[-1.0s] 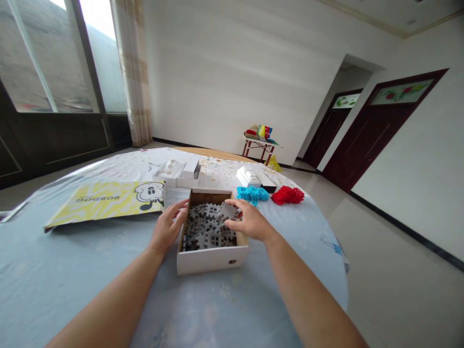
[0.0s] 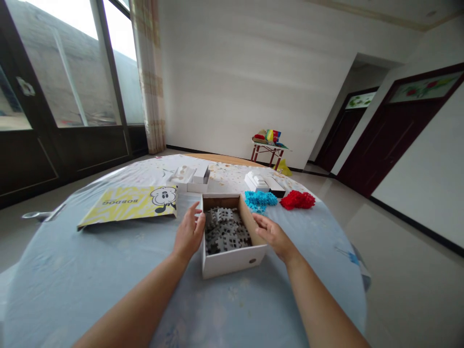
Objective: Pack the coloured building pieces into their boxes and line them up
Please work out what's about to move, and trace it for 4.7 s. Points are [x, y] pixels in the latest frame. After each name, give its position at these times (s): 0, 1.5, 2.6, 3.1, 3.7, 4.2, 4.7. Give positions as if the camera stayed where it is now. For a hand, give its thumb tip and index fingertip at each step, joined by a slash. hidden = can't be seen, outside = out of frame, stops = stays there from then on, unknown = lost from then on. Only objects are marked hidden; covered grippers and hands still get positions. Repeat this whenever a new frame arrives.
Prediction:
white cardboard shoebox: [231, 237] [235, 232] [234, 243] [234, 243] [234, 243] [240, 239] [238, 236]
yellow cartoon shoebox lid: [132, 205] hidden [219, 189] [236, 195] [232, 213] [240, 210] [237, 204]
right hand: [254, 228]/[251, 214] [267, 221]/[260, 228] [269, 213]/[263, 208] [272, 212]/[267, 205] [260, 225]/[264, 215] [271, 216]/[268, 211] [270, 212]/[266, 205]

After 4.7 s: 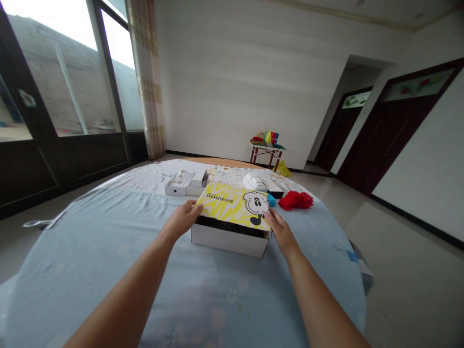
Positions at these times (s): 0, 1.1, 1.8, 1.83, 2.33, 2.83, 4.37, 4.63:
white cardboard shoebox: [231, 236] [231, 238] [225, 237] [224, 237] [223, 239] [225, 243] [230, 185] [232, 186]
yellow cartoon shoebox lid: [233, 206] [233, 215] [228, 213] [227, 213] [227, 217] [228, 219] [231, 174] [234, 176]
left hand: [202, 205]/[201, 205] [207, 215]/[201, 217] [199, 208]/[195, 212] [198, 207]/[195, 211] [207, 208]/[190, 204] [205, 210]/[202, 206] [192, 215]/[195, 211] [193, 214]/[196, 210]
right hand: [266, 213]/[263, 206] [263, 225]/[262, 218] [264, 214]/[264, 208] [264, 214]/[263, 209] [261, 215]/[253, 217] [259, 219]/[252, 221] [241, 172]/[242, 176] [241, 176]/[248, 175]

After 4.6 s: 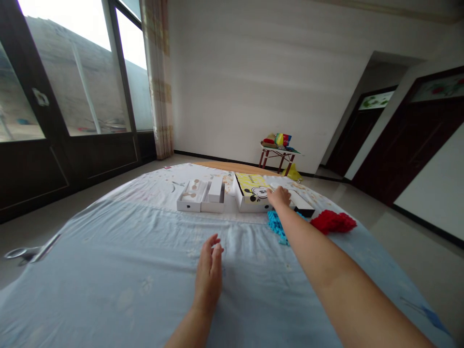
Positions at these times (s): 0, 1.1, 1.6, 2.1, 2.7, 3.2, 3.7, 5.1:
white phone box tray: [213, 204] [213, 204] [213, 204] [216, 202] [225, 212] [239, 241] [241, 244] [246, 243]
white phone box lid: [216, 190] [216, 190] [216, 190] [217, 188] [225, 196] [248, 223] [247, 226] [267, 197]
left hand: [216, 246]/[218, 237] [226, 247]/[228, 241] [248, 243]/[245, 238] [213, 210]/[209, 201] [227, 215]/[227, 211] [263, 250]/[260, 244] [216, 230]/[206, 220] [214, 238]/[216, 234]
right hand: [267, 189]/[273, 187] [257, 266]/[254, 256] [262, 270]/[257, 263] [262, 268]/[257, 263] [261, 267]/[256, 262] [278, 257]/[273, 246] [272, 258]/[272, 242] [284, 212]/[293, 198]

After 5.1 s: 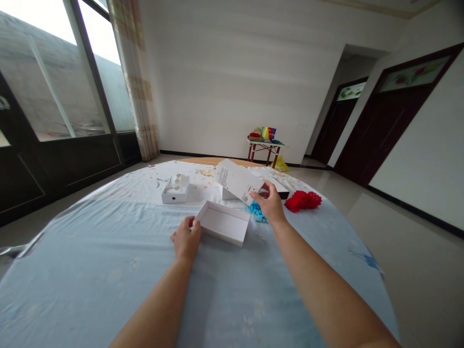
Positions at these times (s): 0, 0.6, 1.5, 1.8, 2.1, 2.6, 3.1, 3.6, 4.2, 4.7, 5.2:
white phone box tray: [223, 223] [225, 230] [225, 229] [217, 229] [207, 228] [213, 230] stops
white phone box lid: [239, 182] [226, 196] [222, 203] stops
pile of blue building pieces: [257, 211] [257, 211] [257, 211] [257, 211] [257, 211] [257, 211] [267, 200] [266, 206] [271, 231] [272, 236] [272, 241]
left hand: [195, 222]/[197, 219] [196, 224]/[199, 225] [199, 227]/[203, 213] [191, 227]/[192, 212] [182, 226]/[184, 213] [235, 214]/[236, 208] [261, 198]/[251, 194] [258, 204]/[249, 199] [259, 230]/[246, 221] [257, 235]/[254, 228] [178, 220]/[178, 217]
right hand: [252, 192]/[261, 181] [244, 206]/[240, 193] [282, 211]/[278, 209] [288, 213]/[284, 210] [286, 210]/[284, 206] [277, 195]/[279, 197] [271, 194]/[275, 197] [270, 198]/[274, 200] [274, 219]/[278, 217] [275, 216]/[278, 207] [255, 246]/[244, 216]

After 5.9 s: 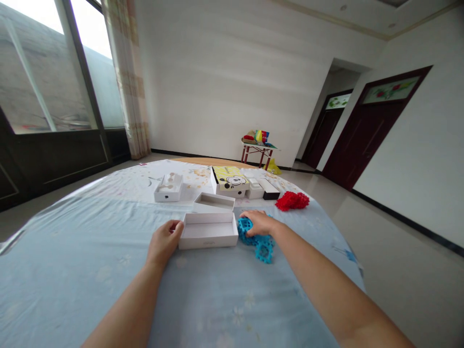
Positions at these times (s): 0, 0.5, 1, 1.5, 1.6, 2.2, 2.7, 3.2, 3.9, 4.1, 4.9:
small stack of blue square pieces: [245, 227] [215, 219] [193, 232] stops
flat blue square piece: hidden hidden hidden [263, 224] [263, 226] [260, 227] [257, 225] [238, 218] [193, 229] stops
left hand: [183, 223]/[184, 226] [182, 221]/[184, 229] [181, 220]/[184, 230] [182, 220]/[184, 229] [182, 220]/[184, 227] [181, 220]/[183, 227] [180, 220]/[184, 226] [180, 220]/[184, 226] [180, 219]/[185, 225] [180, 219]/[185, 225] [191, 228]/[187, 222]
right hand: [248, 236]/[240, 219] [213, 231]/[207, 209] [211, 221]/[211, 206] [260, 231]/[257, 216] [263, 231]/[260, 219] [272, 224]/[266, 217] [263, 227]/[263, 219] [245, 218]/[243, 212] [261, 214]/[255, 205] [274, 223]/[263, 207] [277, 235]/[261, 217]

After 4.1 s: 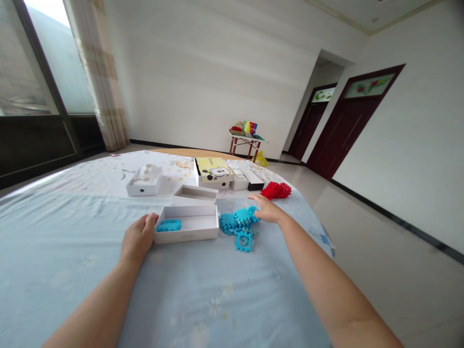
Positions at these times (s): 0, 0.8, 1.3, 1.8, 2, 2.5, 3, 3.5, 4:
handful of blue building pieces: hidden hidden [252, 215] [256, 212] [257, 207] [195, 216] [193, 226] stops
left hand: [154, 215]/[160, 221] [167, 224]/[164, 218] [157, 215]/[156, 218] stops
right hand: [255, 214]/[245, 198] [258, 225]/[244, 208] [259, 224]/[245, 210] [259, 223]/[252, 207] [257, 215]/[252, 200] [197, 229]/[190, 210] [196, 226]/[193, 213] [203, 229]/[191, 218] [206, 228]/[195, 222]

